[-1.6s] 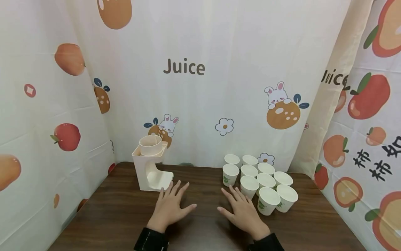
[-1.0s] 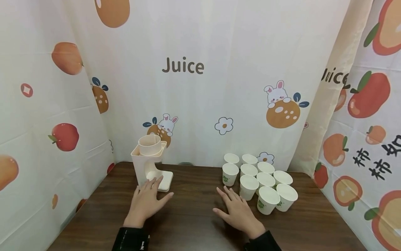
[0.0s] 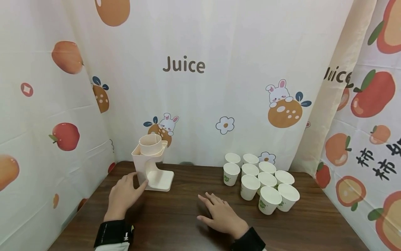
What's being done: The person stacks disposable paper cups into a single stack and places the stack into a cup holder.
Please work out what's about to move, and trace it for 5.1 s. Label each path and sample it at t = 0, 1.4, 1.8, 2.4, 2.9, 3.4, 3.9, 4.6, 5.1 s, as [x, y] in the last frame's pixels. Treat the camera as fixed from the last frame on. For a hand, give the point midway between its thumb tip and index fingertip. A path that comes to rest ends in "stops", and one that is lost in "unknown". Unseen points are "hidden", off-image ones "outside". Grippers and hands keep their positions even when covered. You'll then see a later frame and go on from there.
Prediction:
cream plastic cup holder: [150, 162] [150, 163] [150, 163] [151, 164] [153, 166] [157, 169] [163, 174] [170, 180] [172, 182]
left hand: [139, 178] [140, 166] [141, 166] [142, 167] [143, 169] [148, 172] [154, 178] [160, 184] [162, 186]
right hand: [198, 208] [188, 209] unknown

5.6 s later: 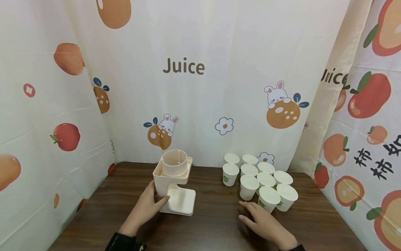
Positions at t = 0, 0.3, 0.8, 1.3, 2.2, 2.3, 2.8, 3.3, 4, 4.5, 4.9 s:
white paper cup with green logo: [268, 200] [268, 200] [268, 200] [268, 200] [268, 200] [268, 200] [265, 201] [265, 203] [260, 209] [247, 212] [238, 215]
left hand: [162, 188] [159, 194] [164, 204] [178, 209] [200, 216] [202, 216] [207, 216] [212, 216] [217, 214] [225, 214] [228, 217]
right hand: [240, 211] [241, 208] [244, 204] [250, 202] [264, 196] [263, 196] [261, 193] [261, 194] [254, 201] [241, 206] [231, 210]

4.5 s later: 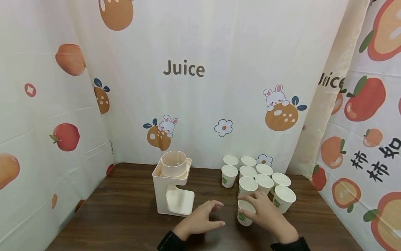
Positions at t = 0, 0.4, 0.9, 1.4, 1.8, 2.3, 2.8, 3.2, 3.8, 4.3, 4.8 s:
white paper cup with green logo: [246, 213] [237, 215] [228, 217] [223, 219] [222, 221] stops
left hand: [224, 216] [227, 218] [225, 217] [225, 219] [227, 221] [226, 221] [225, 224] stops
right hand: [239, 207] [230, 211] [220, 215] [216, 219] [215, 220] [216, 217] [227, 205] [233, 201] [241, 185] stops

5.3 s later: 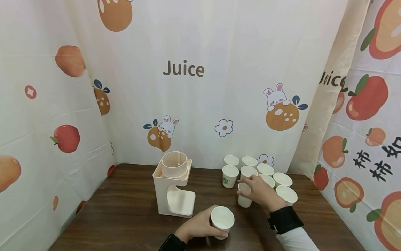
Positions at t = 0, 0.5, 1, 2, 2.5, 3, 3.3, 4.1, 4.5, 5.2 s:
white paper cup with green logo: [245, 195] [245, 199] [241, 197] [233, 195] [224, 208] [222, 213] [221, 216] stops
right hand: [240, 189] [238, 194] [234, 191] [226, 191] [217, 203] [214, 209] [212, 214] [210, 221] [210, 221] [219, 215]

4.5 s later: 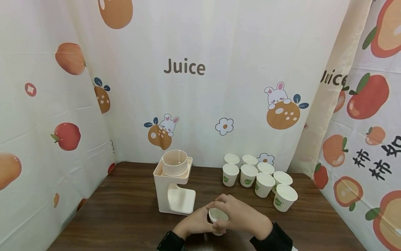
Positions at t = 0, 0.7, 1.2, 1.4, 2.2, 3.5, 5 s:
white paper cup with green logo: [284, 198] [284, 198] [284, 198] [284, 198] [284, 198] [282, 200] [263, 199]
right hand: [211, 220] [219, 213] [233, 206] [240, 201] [270, 190] [279, 192] [258, 193]

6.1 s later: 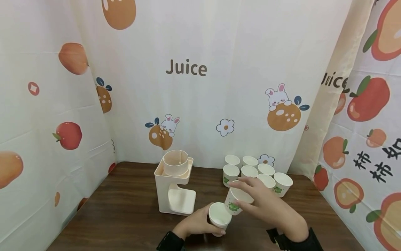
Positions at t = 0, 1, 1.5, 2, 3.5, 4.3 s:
white paper cup with green logo: [220, 215] [219, 223] stops
white paper cup with green logo: [237, 201] [221, 213] stops
right hand: [232, 196] [214, 210] [212, 216] [211, 220] [227, 206] [251, 193]

